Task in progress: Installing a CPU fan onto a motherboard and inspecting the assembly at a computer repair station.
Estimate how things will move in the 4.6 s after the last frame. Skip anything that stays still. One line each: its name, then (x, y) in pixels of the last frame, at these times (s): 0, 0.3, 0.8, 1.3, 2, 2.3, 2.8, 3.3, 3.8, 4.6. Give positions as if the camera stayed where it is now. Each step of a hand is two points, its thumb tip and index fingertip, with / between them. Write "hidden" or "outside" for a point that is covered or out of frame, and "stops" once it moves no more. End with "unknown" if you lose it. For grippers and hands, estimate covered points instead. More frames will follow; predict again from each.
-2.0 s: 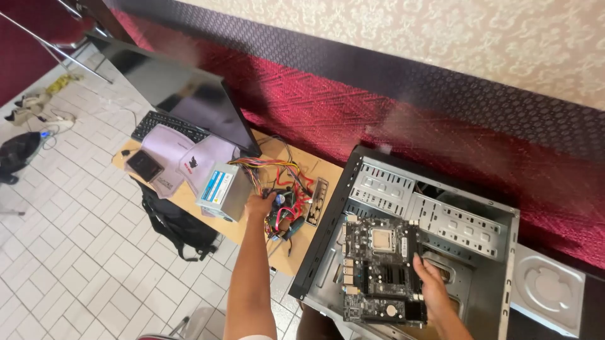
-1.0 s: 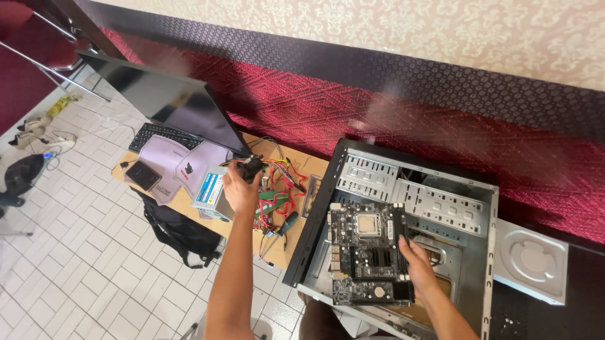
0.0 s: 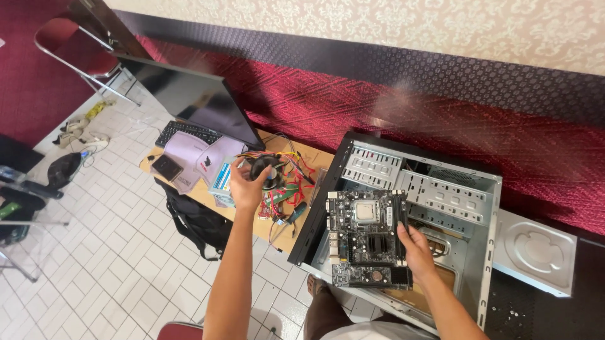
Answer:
black motherboard: (369, 239) (369, 240) (363, 249) (364, 251) (368, 244) (368, 245) (368, 251) (371, 251) stops
black CPU fan with heatsink and blue label: (261, 171) (266, 185) (346, 223) (357, 226) (371, 218) (372, 219) (367, 224) (370, 227) stops
left hand: (268, 167)/(244, 159) (255, 180)/(244, 173) (350, 221)/(347, 194) (362, 224)/(361, 202) (305, 217)/(312, 208) (329, 242)/(331, 240) (336, 250)/(335, 245) (339, 249)/(339, 246) (338, 240)/(336, 249) (342, 257)/(339, 244)
right hand: (398, 226)/(394, 222) (406, 225)/(397, 225) (394, 232)/(387, 237) (387, 232)/(380, 242) (400, 228)/(391, 233) (404, 227)/(395, 231) (399, 227)/(389, 232) (398, 227)/(388, 234) (410, 236)/(402, 246) (403, 235)/(396, 248)

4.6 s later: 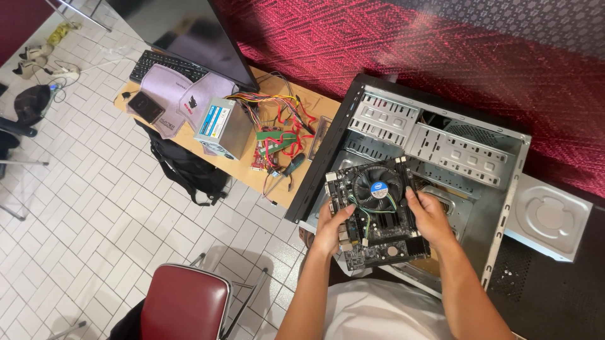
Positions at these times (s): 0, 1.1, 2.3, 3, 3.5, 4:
left hand: (345, 216)/(342, 202) (345, 217)/(341, 208) (346, 219)/(338, 207) (352, 225)/(341, 208) (361, 221)/(350, 202) (347, 220)/(339, 205)
right hand: (413, 195)/(403, 208) (411, 206)/(407, 183) (397, 209)/(398, 190) (393, 211)/(398, 190) (393, 214)/(398, 191) (395, 210)/(397, 189)

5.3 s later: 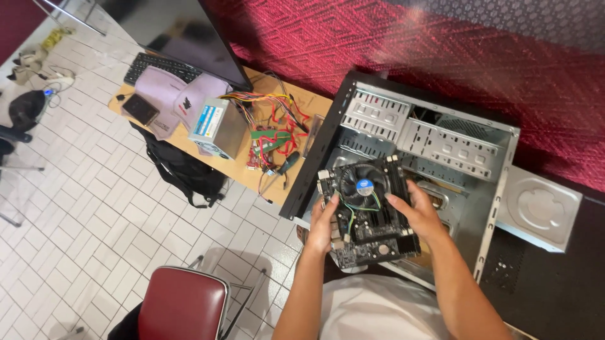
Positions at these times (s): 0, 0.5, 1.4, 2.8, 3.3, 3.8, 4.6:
black motherboard: (370, 212) (379, 221) (387, 239) (390, 239) stops
black CPU fan with heatsink and blue label: (365, 186) (375, 197) (393, 239) (391, 252) (392, 251) (388, 249) (389, 246)
left hand: (333, 201)/(330, 199) (338, 205)/(337, 207) (377, 244)/(349, 219) (373, 263)/(357, 254) (395, 286)/(353, 252) (386, 264)/(350, 251) (371, 275)/(326, 229)
right hand: (387, 198)/(387, 186) (409, 199)/(409, 187) (422, 250)/(416, 208) (415, 271)/(423, 222) (413, 272)/(424, 216) (408, 273)/(422, 215) (411, 268)/(426, 215)

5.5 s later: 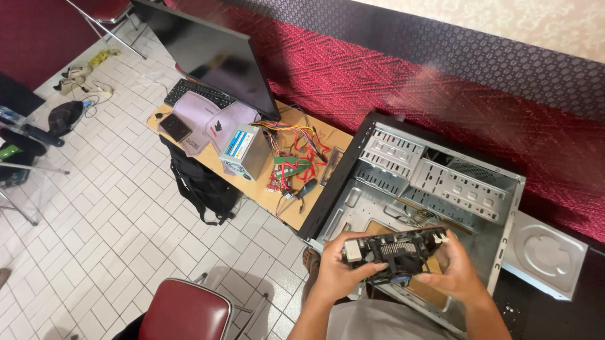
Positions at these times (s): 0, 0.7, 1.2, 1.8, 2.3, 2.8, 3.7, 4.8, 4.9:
black motherboard: (395, 249) (398, 250) (399, 248) (400, 260) (400, 263) (393, 258) (389, 250) (390, 263) (395, 264)
black CPU fan with heatsink and blue label: (399, 262) (402, 262) (403, 260) (404, 269) (409, 269) (398, 265) (400, 255) (404, 268) (409, 267)
left hand: (381, 264)/(370, 238) (390, 283)/(370, 239) (403, 275)/(365, 240) (418, 289)/(375, 252) (422, 288)/(381, 256) (412, 275)/(375, 252) (411, 267)/(370, 240) (407, 280)/(377, 250) (411, 281)/(382, 249)
right hand: (415, 275)/(420, 231) (424, 274)/(440, 219) (424, 276)/(445, 223) (417, 293)/(408, 272) (417, 283)/(407, 276) (407, 268)/(399, 276) (384, 263)/(393, 260) (379, 280)/(375, 246) (383, 286)/(377, 246)

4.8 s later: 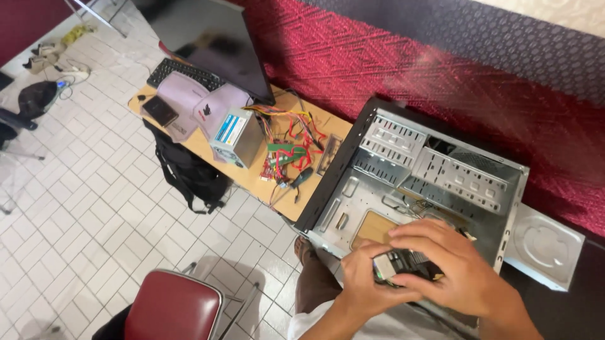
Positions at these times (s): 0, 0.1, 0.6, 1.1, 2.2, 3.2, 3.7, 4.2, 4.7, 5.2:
black motherboard: (405, 263) (409, 263) (402, 254) (404, 256) (397, 265) (394, 251) (409, 252) stops
black CPU fan with heatsink and blue label: (421, 268) (425, 267) (418, 258) (419, 262) (409, 269) (401, 262) (418, 263) (426, 268) (424, 265) (421, 266)
left hand: (421, 280)/(390, 248) (427, 283)/(396, 247) (410, 274)/(387, 242) (411, 282)/(386, 244) (412, 277)/(383, 251) (397, 284)/(357, 245) (415, 286)/(373, 249) (424, 295)/(383, 254) (423, 290)/(384, 252) (421, 291)/(382, 253)
right hand: (393, 281)/(390, 244) (396, 287)/(389, 243) (392, 275)/(386, 243) (398, 284)/(394, 244) (392, 278)/(410, 268) (454, 264)/(438, 220) (457, 247)/(453, 240) (451, 256)/(444, 253) (450, 252)/(441, 248) (445, 253)/(436, 245)

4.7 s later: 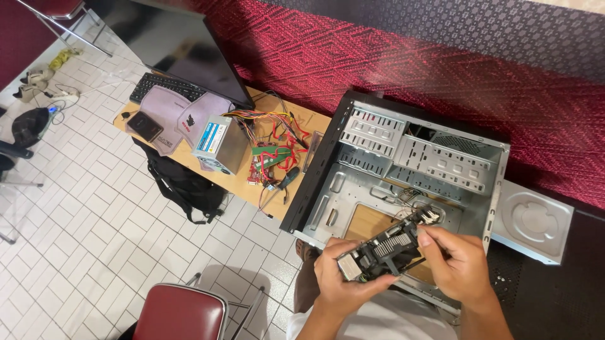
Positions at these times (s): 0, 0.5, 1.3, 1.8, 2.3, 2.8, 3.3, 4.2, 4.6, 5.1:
black motherboard: (388, 244) (384, 244) (379, 238) (378, 239) (376, 242) (377, 244) (367, 242) (372, 260) (373, 242) (368, 233)
black CPU fan with heatsink and blue label: (397, 253) (393, 255) (389, 247) (389, 247) (388, 248) (390, 248) (369, 249) (356, 255) (363, 249) (359, 242)
left hand: (395, 279)/(354, 246) (392, 280)/(351, 247) (387, 269)/(346, 240) (388, 269)/(347, 245) (390, 273)/(347, 247) (391, 274)/(348, 248) (375, 259)/(344, 229) (365, 244)/(344, 223) (384, 264)/(353, 229) (379, 255)/(345, 211)
right hand: (424, 237)/(416, 234) (418, 239)/(410, 232) (450, 226)/(436, 213) (444, 216)/(415, 222) (428, 210)/(415, 230) (434, 210)/(416, 232) (421, 218)/(402, 232) (389, 205)/(372, 212) (415, 210)/(391, 220) (407, 205)/(381, 216)

